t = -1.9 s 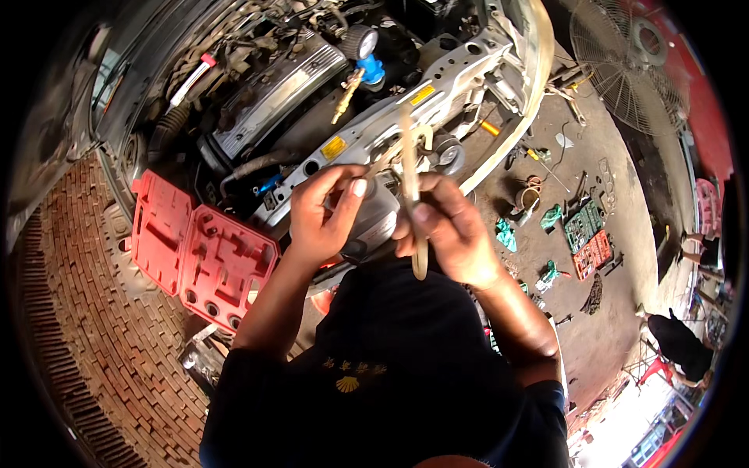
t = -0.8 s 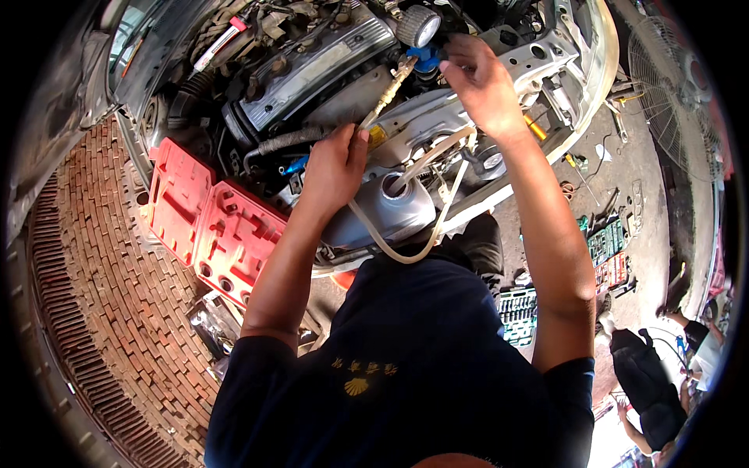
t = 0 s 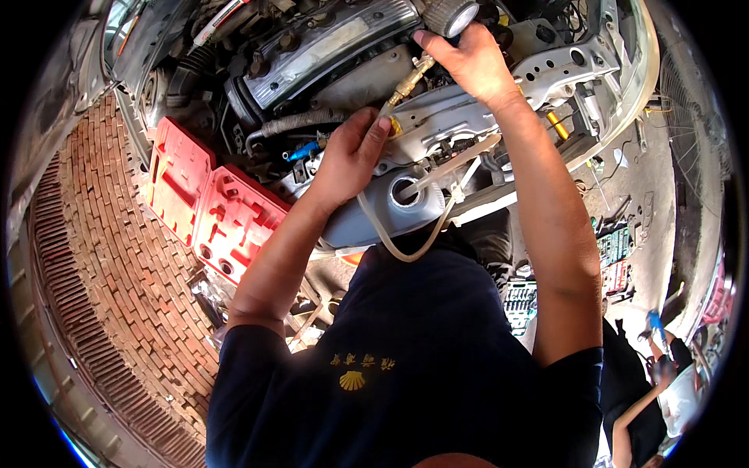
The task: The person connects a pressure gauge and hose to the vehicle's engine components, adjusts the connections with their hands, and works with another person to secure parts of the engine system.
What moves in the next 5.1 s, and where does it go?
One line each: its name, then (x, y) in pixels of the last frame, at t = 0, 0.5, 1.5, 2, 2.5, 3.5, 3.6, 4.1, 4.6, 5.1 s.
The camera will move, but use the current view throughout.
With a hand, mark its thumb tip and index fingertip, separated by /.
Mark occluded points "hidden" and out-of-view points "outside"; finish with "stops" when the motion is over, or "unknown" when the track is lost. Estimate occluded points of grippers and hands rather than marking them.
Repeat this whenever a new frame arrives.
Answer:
translucent rubber tube: (401, 257) (396, 257) (378, 234) (396, 255) (403, 265) (401, 256) stops
left hand: (386, 123)/(382, 137) (353, 133)/(360, 129) (353, 153)/(347, 144) (353, 131)/(334, 124) (398, 92)/(391, 71) (407, 101)/(397, 106) (407, 100)/(397, 105) (404, 100)/(394, 105) (421, 83)/(410, 83) (414, 86)/(421, 90)
right hand: (417, 37)/(424, 22) (417, 33)/(422, 21) (379, 257)/(382, 228) (396, 242)/(416, 227) (495, 164)/(507, 150) (437, 41)/(437, 22) (438, 41)/(438, 23) (427, 48)/(435, 28) (445, 35)/(447, 20) (437, 39)/(440, 22)

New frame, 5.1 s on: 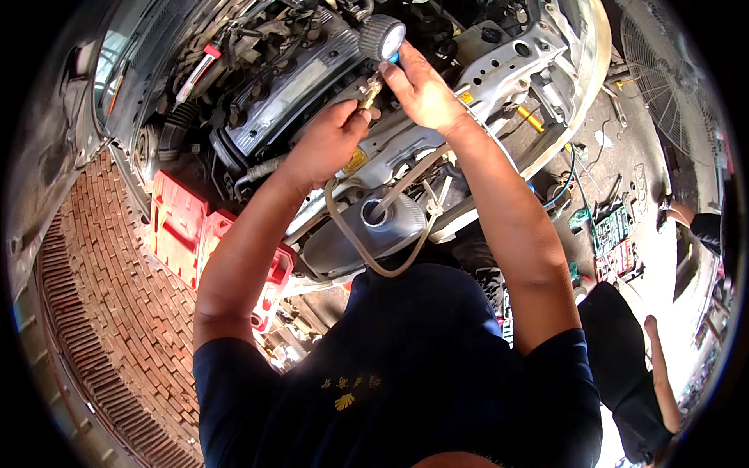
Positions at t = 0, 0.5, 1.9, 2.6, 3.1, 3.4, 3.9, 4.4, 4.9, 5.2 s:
translucent rubber tube: (385, 273) (387, 272) (420, 275) stops
blue air blow gun: (525, 189) (525, 189) (525, 189) (520, 185) (577, 223) (621, 297) (598, 387) (571, 416) (538, 448) (538, 441)
blue air hose with metal coupler: (564, 187) (564, 187) (564, 187) (564, 187) (564, 187) (559, 359) (543, 391) (548, 427) (544, 434) (544, 424)
left hand: (371, 115)/(379, 117) (374, 113)/(376, 106) (256, 203)/(241, 184) (356, 270)/(350, 241) (455, 299)/(475, 273) (512, 325)/(540, 284) (524, 384)/(542, 369) (537, 420)/(548, 405) (525, 447)/(535, 434) (526, 442)/(535, 432)
right hand: (383, 67)/(385, 50) (387, 67)/(390, 56) (395, 68)/(399, 50) (523, 192)/(535, 173) (575, 231)/(581, 225) (627, 317)/(629, 296) (604, 451)/(627, 406) (599, 448)/(588, 446) outside (564, 467)/(554, 464)

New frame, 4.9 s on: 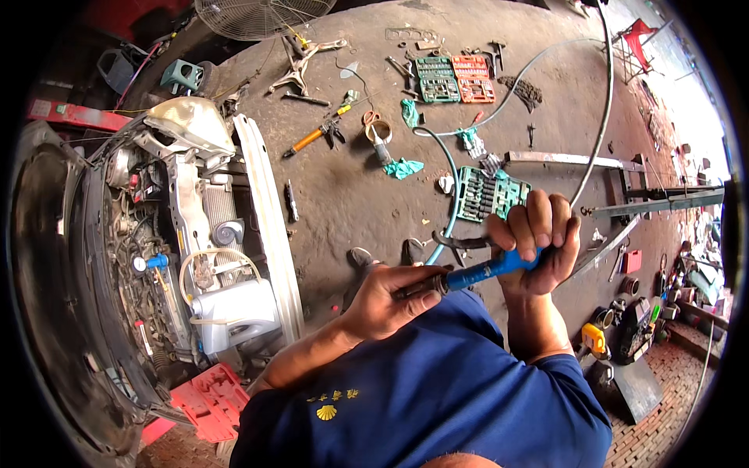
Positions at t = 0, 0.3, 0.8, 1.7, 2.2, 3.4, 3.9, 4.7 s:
blue air blow gun: (515, 259) (514, 256) (473, 268) (449, 241) (552, 189) (456, 258) (477, 158) (453, 114)
blue air hose with metal coupler: (435, 255) (443, 247) (442, 265) (498, 168) (414, 216) (387, 240) (388, 232) (355, 171)
left hand: (438, 295)/(445, 268) (449, 286)/(453, 264) (448, 298)/(439, 272) (419, 280)/(419, 268) (388, 222)/(387, 226) (331, 250)/(338, 258) (334, 260)/(340, 256) (359, 255)/(355, 223)
right hand: (586, 219)/(560, 241) (581, 208)/(560, 232) (585, 236)/(555, 254) (596, 266)/(559, 279) (648, 215)/(631, 212) (462, 248)/(461, 252) (481, 167)/(491, 173) (313, 198)/(320, 189)

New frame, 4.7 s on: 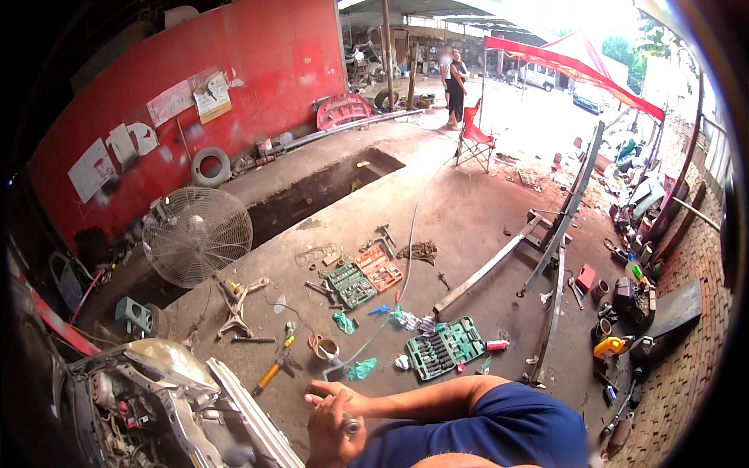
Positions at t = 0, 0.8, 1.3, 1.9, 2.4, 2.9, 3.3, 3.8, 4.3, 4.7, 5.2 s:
blue air hose with metal coupler: (331, 372) (287, 445) (272, 437) outside outside (272, 440) (256, 455) (256, 450) outside outside outside
left hand: (360, 412)/(348, 395) (191, 425)/(208, 417) unknown
right hand: (309, 402)/(310, 396) (314, 447)/(315, 441) (310, 429)/(317, 425) (328, 456)/(319, 442) (280, 397)/(283, 402) (277, 445)/(261, 424) (264, 460)/(244, 440) (258, 450)/(243, 436) (238, 437)/(245, 457) outside outside

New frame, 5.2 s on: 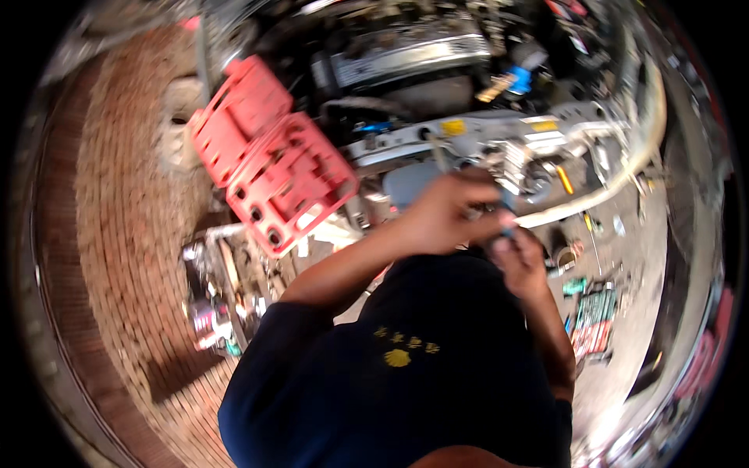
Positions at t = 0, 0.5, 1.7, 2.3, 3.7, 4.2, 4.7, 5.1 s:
blue air hose with metal coupler: (507, 211) (565, 199) (573, 209) (570, 208) (558, 268) (552, 245) (537, 240) (552, 262)
small blue valve adapter with metal fittings: (373, 128) (373, 128) (373, 128) (373, 128) (373, 128) (382, 127) (438, 127) (485, 208)
left hand: (502, 220)/(503, 207) (371, 191)/(371, 175) (396, 211)/(399, 201) (273, 155)/(272, 160) (366, 108)/(372, 97) (377, 135)/(385, 121) (431, 146)/(451, 126) (483, 223)/(504, 204)
right hand: (492, 244)/(492, 235) (574, 198)/(551, 206) (582, 209)/(562, 202) (568, 217)/(552, 223) (554, 277)/(542, 271) (552, 254)/(537, 254) (526, 250)/(533, 232) (538, 265)/(554, 252)

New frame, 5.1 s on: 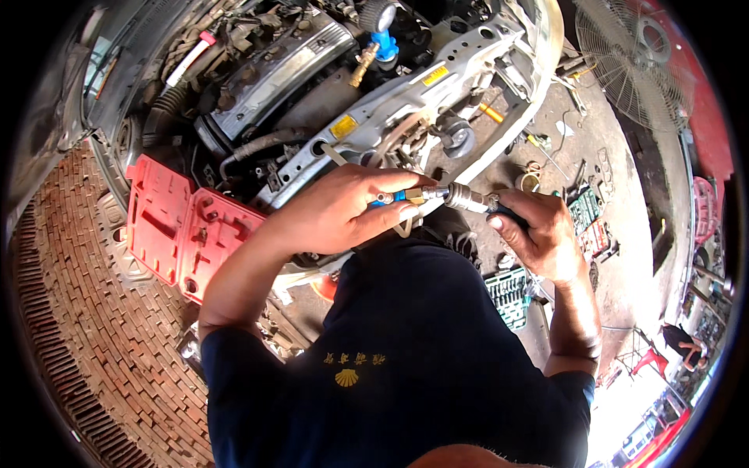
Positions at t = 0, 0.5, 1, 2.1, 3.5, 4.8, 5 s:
blue air hose with metal coupler: (503, 212) (475, 244) (469, 233) (458, 188) (406, 135) (435, 154) (431, 151)
small blue valve adapter with metal fittings: (400, 197) (415, 233) (415, 220) (449, 148) (337, 116) (350, 103) (346, 106)
left hand: (405, 213)/(420, 181) (427, 250)/(410, 233) (419, 224)/(421, 209) (374, 31)/(429, 43) (338, 101)/(343, 103) (350, 81)/(355, 90) (348, 81)/(354, 89)
right hand: (489, 223)/(501, 200) (463, 263)/(464, 229) (453, 250)/(458, 223) (449, 191)/(435, 174) (397, 131)/(402, 145) (375, 45)/(388, 30) (358, 56)/(366, 43)

